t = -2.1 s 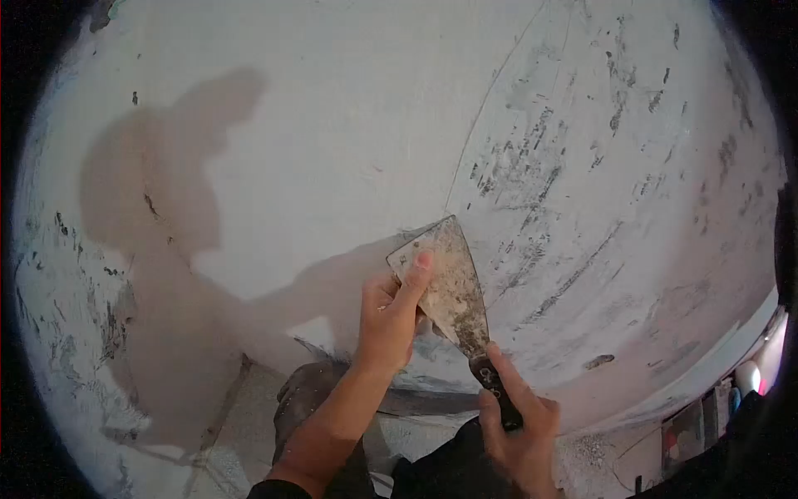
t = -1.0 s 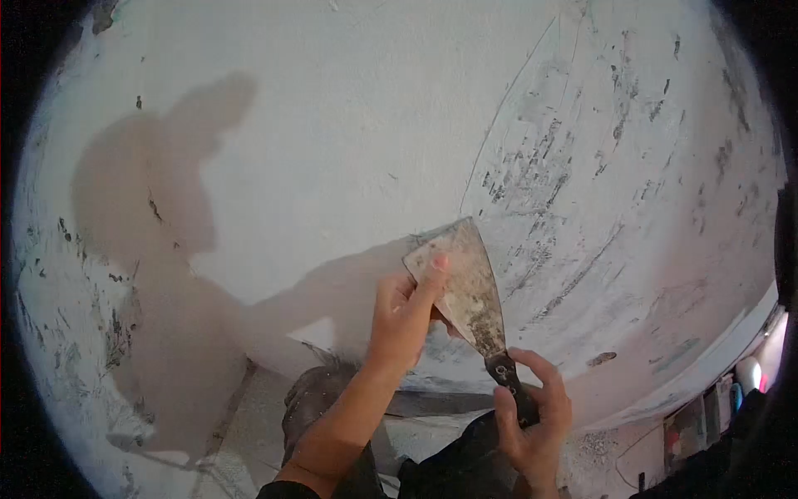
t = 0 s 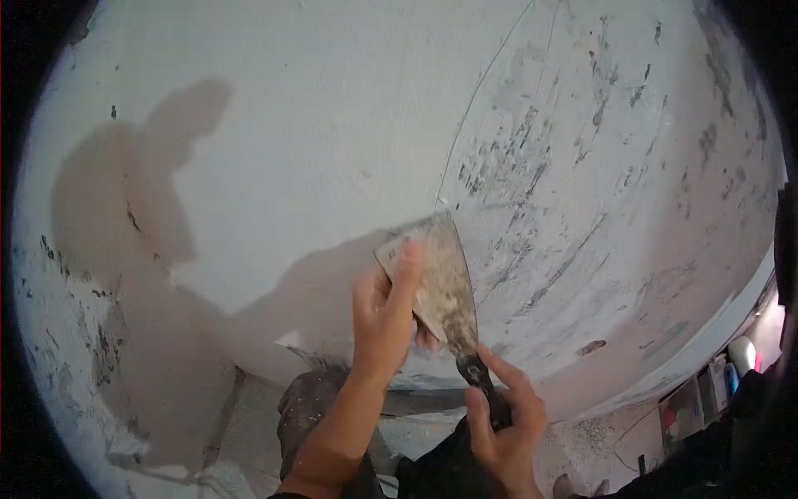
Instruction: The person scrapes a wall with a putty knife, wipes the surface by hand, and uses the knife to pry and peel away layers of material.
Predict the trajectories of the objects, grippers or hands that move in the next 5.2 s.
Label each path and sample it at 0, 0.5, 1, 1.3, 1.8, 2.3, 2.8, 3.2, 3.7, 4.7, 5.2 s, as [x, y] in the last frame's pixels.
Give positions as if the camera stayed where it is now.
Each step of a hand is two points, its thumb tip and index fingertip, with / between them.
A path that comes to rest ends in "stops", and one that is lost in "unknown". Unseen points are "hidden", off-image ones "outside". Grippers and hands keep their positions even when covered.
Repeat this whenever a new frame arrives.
putty knife with black handle: [451, 317] [443, 312] [437, 298] [441, 310] [486, 335] [473, 306] [463, 292] [462, 291] [474, 292] [497, 292] [532, 447]
left hand: [406, 239]/[428, 264] [402, 229]/[418, 247] [400, 229]/[415, 251] [394, 228]/[411, 244] [468, 307]/[442, 308] [457, 309]/[513, 252] [466, 316]/[486, 286] [463, 311]/[486, 285] [477, 307]/[503, 281] [466, 306]/[516, 267] [394, 135]/[371, 58]
right hand: [470, 382]/[487, 342] [456, 384]/[477, 340] [449, 376]/[469, 331] [455, 381]/[476, 337] [469, 399]/[509, 339] [448, 376]/[488, 313] [447, 355]/[459, 311] [451, 355]/[462, 311] [470, 355]/[482, 308] [494, 361]/[508, 299] [517, 472]/[532, 452]

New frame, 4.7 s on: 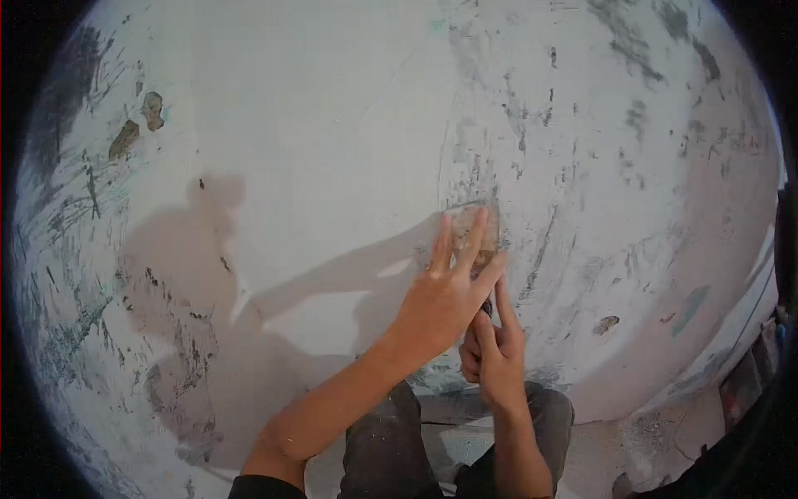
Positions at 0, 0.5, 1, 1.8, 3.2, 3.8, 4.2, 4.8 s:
putty knife with black handle: [480, 272] [566, 427] [563, 429] [522, 333] [473, 267] [470, 262] stops
left hand: [463, 285]/[488, 253] [403, 190]/[380, 150] [309, 172]/[283, 150] [519, 351]/[551, 321] [476, 269]/[490, 249] [473, 263]/[486, 245] [470, 266]/[486, 252] [469, 257]/[488, 239]
right hand: [482, 315]/[495, 279] [552, 451]/[569, 434] [547, 448]/[568, 429] [524, 371]/[548, 335] [470, 312]/[493, 279] [461, 309]/[487, 274] [453, 312]/[478, 276] [455, 302]/[482, 266]

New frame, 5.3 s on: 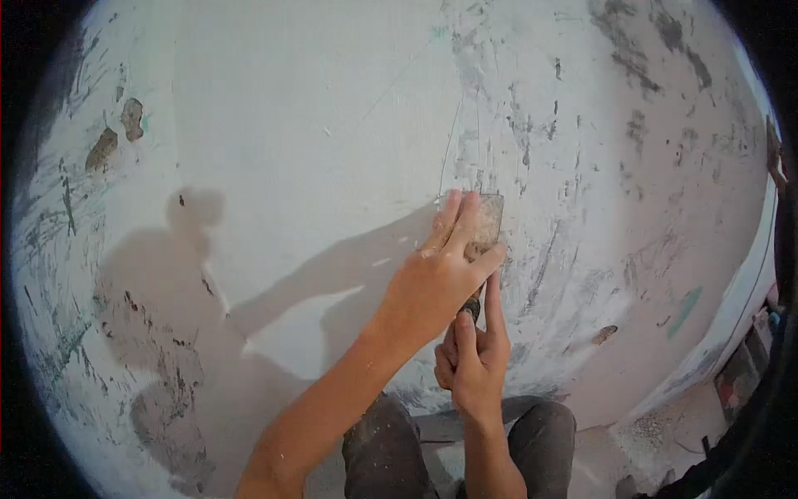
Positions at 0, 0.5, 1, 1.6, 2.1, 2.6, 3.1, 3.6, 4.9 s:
putty knife with black handle: [474, 267] [477, 268] [558, 464] [484, 308] [474, 280] [474, 254] [473, 230] [557, 449] [489, 249]
left hand: [472, 277]/[497, 258] [474, 267]/[501, 246] [318, 400]/[310, 378] [448, 333]/[478, 282] [454, 262]/[480, 216] [452, 232]/[480, 183] [447, 213]/[478, 164] [316, 476]/[306, 465] [454, 219]/[469, 188]
right hand: [465, 318]/[489, 280] [469, 325]/[493, 278] [542, 484]/[557, 460] [483, 352]/[501, 310] [468, 322]/[488, 283] [466, 296]/[489, 255] [465, 275]/[490, 235] [548, 460]/[555, 439] [489, 303]/[509, 252]

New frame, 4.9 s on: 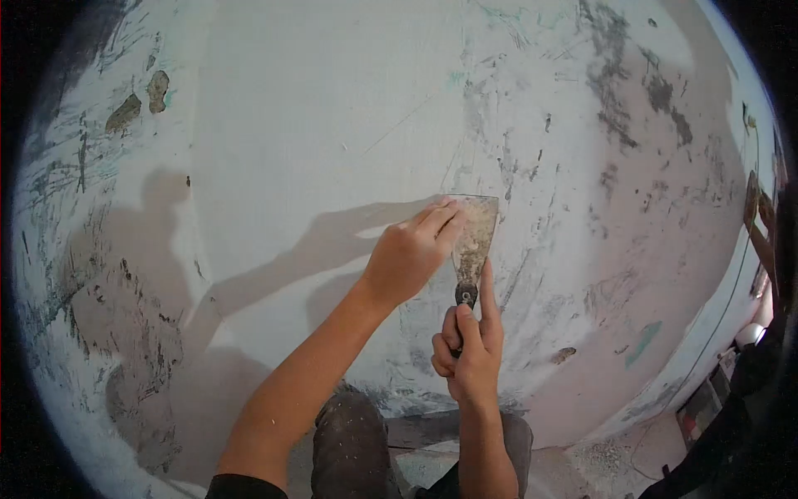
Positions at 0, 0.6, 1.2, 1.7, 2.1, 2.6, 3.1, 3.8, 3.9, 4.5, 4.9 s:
putty knife with black handle: [469, 266] [461, 261] [466, 438] [497, 462] [479, 464] [508, 405] [514, 252] [517, 228] [520, 235] [514, 220] [536, 219]
left hand: [442, 238]/[458, 214] [438, 232]/[454, 212] [430, 405]/[437, 395] [415, 411]/[420, 419] [427, 417]/[434, 426] [426, 418]/[438, 427] [428, 424]/[435, 427] [425, 423]/[432, 427] [432, 426]/[438, 428] stops
right hand: [465, 308]/[485, 270] [452, 303]/[476, 268] [481, 460]/[496, 429] [496, 482]/[509, 459] [488, 484]/[499, 462] [508, 439]/[526, 411] [545, 298]/[530, 263] [557, 272]/[532, 240] [557, 279]/[533, 247] [551, 259]/[533, 232] [570, 255]/[549, 227]

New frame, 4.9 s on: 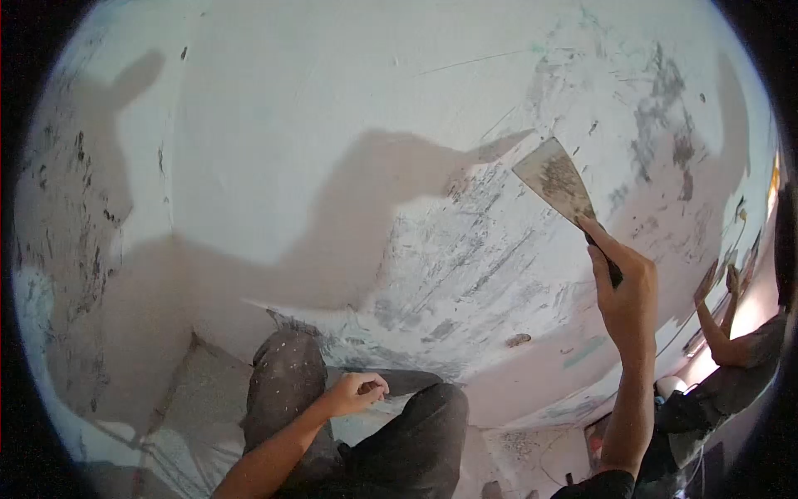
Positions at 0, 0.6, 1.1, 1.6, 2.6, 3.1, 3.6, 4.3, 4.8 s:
putty knife with black handle: [575, 207] [574, 222] [578, 197] [552, 214] [426, 419] [583, 293] [579, 204] [597, 209] [587, 206]
left hand: [383, 391]/[385, 392] [383, 392]/[385, 393] [383, 392]/[383, 393] [381, 391]/[381, 393] [385, 392]/[388, 393] [364, 357]/[375, 361] [383, 358]/[391, 368] [386, 363]/[388, 378] [389, 362]/[392, 376]
right hand: [594, 251]/[585, 219] [592, 263]/[586, 231] [596, 240]/[586, 211] [570, 269]/[561, 232] [467, 436]/[462, 429] [645, 364]/[595, 372] [638, 270]/[604, 279] [653, 279]/[614, 278] [643, 277]/[611, 285]

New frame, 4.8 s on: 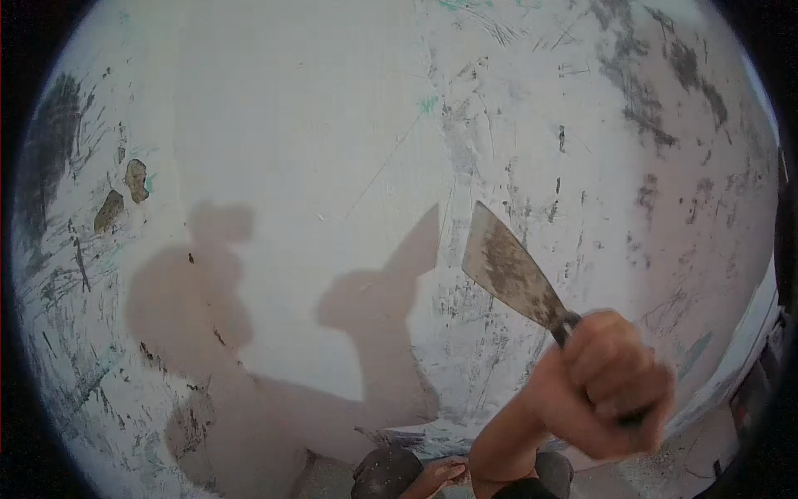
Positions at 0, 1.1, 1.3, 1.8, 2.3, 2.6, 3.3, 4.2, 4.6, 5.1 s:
putty knife with black handle: [549, 309] [487, 490] [482, 489] [475, 490] [477, 489] [476, 491] [466, 493] [526, 326] [502, 319] [507, 325]
left hand: [458, 461]/[466, 470] [467, 471]/[466, 458] [466, 470]/[464, 457] [443, 454]/[448, 453] [445, 460]/[450, 453] [443, 460]/[449, 452] [444, 461]/[447, 464] [408, 448]/[421, 456] stops
right hand: [654, 392]/[608, 407] outside/[512, 498] outside/[504, 491] outside/[493, 497] outside/[495, 497] outside/[494, 498] outside [539, 372]/[545, 321] [520, 365]/[524, 306] [519, 362]/[523, 306]

